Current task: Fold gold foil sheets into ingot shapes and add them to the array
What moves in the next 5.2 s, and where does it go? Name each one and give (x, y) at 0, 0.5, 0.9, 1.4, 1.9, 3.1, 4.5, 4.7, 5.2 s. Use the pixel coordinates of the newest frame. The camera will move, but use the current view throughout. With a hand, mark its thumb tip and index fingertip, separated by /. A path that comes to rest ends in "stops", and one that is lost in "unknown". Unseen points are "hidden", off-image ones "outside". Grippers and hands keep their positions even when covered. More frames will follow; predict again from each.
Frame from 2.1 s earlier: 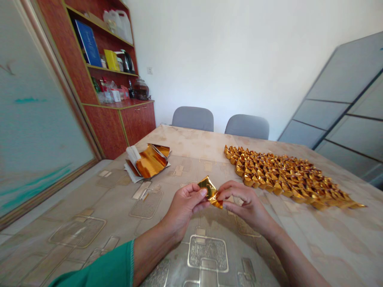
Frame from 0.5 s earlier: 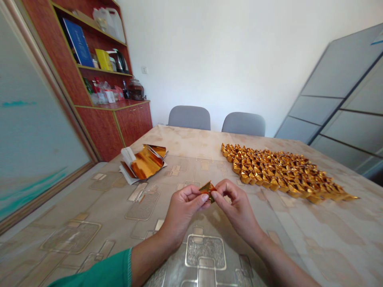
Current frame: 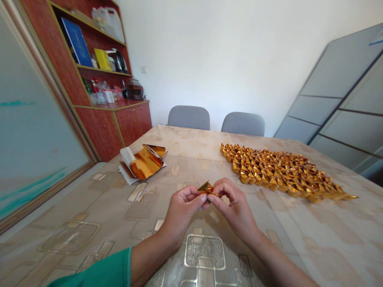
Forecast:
folded gold foil ingot: (207, 190) (206, 190) (206, 190) (203, 188) (206, 189) (204, 184) (213, 186) stops
left hand: (210, 195)/(204, 197) (207, 194)/(205, 191) (207, 191)/(203, 193) (204, 189)/(201, 191) (208, 195)/(207, 188) (206, 193)/(201, 186) (212, 196)/(210, 201) (212, 197)/(212, 201) (209, 192)/(208, 189)
right hand: (210, 195)/(215, 200) (210, 197)/(218, 200) (209, 197)/(216, 198) (210, 196)/(211, 196) (208, 196)/(217, 204) (217, 187)/(213, 199) (213, 191)/(218, 201) (215, 190)/(219, 199) (215, 188)/(219, 198)

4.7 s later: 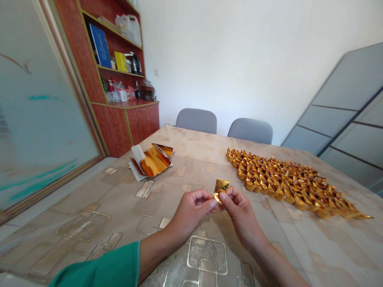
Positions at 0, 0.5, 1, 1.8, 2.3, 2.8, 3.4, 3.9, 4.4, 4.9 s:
folded gold foil ingot: (221, 190) (221, 189) (216, 192) (217, 196) (221, 205) (222, 208) (220, 206) (219, 206) (218, 209) (214, 208)
left hand: (219, 201)/(218, 205) (215, 195)/(215, 192) (213, 192)/(209, 193) (215, 196)/(210, 199) (219, 205)/(215, 205) (221, 207)/(221, 208) (221, 208)/(222, 205) (218, 207)/(220, 195) (219, 205)/(222, 198) (217, 203)/(221, 199)
right hand: (222, 193)/(224, 203) (222, 192)/(225, 202) (217, 194)/(221, 204) (225, 190)/(219, 202) (223, 197)/(221, 210) (226, 199)/(222, 210) (224, 202)/(222, 212) (224, 210)/(218, 209) (222, 214)/(219, 213) (223, 203)/(218, 209)

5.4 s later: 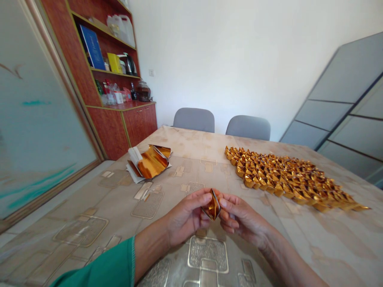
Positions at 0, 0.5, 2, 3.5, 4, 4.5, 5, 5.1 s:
folded gold foil ingot: (212, 205) (218, 202) (213, 203) (210, 206) (209, 207) (210, 206) (212, 190) (210, 193)
left hand: (214, 199)/(218, 197) (214, 201)/(218, 192) (212, 199)/(213, 193) (212, 201)/(208, 199) (212, 202)/(208, 199) (211, 199)/(211, 198) (209, 193)/(208, 190) (207, 191)/(206, 190)
right hand: (219, 201)/(216, 204) (222, 199)/(220, 205) (219, 200)/(217, 206) (217, 202)/(216, 208) (216, 203)/(216, 209) (218, 201)/(216, 207) (217, 203)/(216, 202) (213, 208)/(212, 204)

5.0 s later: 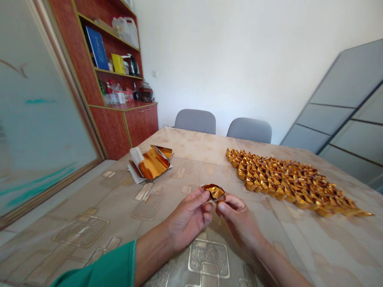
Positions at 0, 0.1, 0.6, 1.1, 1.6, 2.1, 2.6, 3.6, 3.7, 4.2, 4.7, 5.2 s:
folded gold foil ingot: (214, 193) (212, 195) (218, 206) (213, 208) (214, 205) (212, 207) (212, 205) (210, 206) (210, 206) (213, 202) (213, 202) (218, 203)
left hand: (211, 195)/(210, 193) (209, 193)/(208, 192) (216, 202)/(215, 197) (215, 203)/(212, 197) (212, 201)/(211, 194) (214, 204)/(211, 196) (211, 199)/(209, 195) (212, 202)/(209, 197) (210, 200)/(209, 196) (208, 199)/(209, 192) (210, 195)/(210, 196) (212, 202)/(210, 196)

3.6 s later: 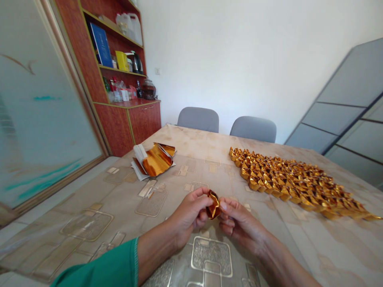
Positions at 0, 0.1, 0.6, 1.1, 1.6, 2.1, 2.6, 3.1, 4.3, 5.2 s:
folded gold foil ingot: (214, 205) (213, 205) (217, 201) (217, 201) (222, 202) (220, 205) (223, 201) (220, 203) (217, 211) (222, 205)
right hand: (221, 205)/(220, 208) (221, 204)/(220, 207) (225, 201)/(223, 206) (225, 201)/(223, 205) (228, 202)/(225, 206) (227, 205)/(222, 208) (231, 201)/(225, 205) (228, 204)/(221, 204) (224, 213)/(216, 215) (226, 203)/(220, 202)

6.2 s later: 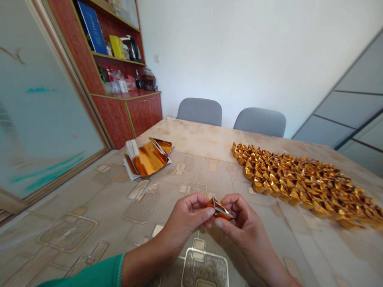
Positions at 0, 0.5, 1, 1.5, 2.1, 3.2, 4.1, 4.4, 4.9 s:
folded gold foil ingot: (219, 210) (218, 210) (217, 207) (220, 219) (217, 221) (211, 217) (210, 215) (220, 207) (213, 205)
left hand: (217, 208)/(212, 209) (218, 211)/(212, 209) (216, 208)/(212, 209) (218, 212)/(219, 214) (215, 214)/(217, 218) (214, 211)/(209, 198) (214, 206)/(206, 202) (213, 207)/(215, 195) (221, 216)/(211, 200)
right hand: (217, 218)/(225, 210) (215, 216)/(224, 221) (214, 213)/(223, 217) (226, 207)/(221, 221) (224, 219)/(224, 223) (221, 216)/(230, 238) (219, 215)/(227, 234) (230, 208)/(237, 230) (224, 219)/(222, 202)

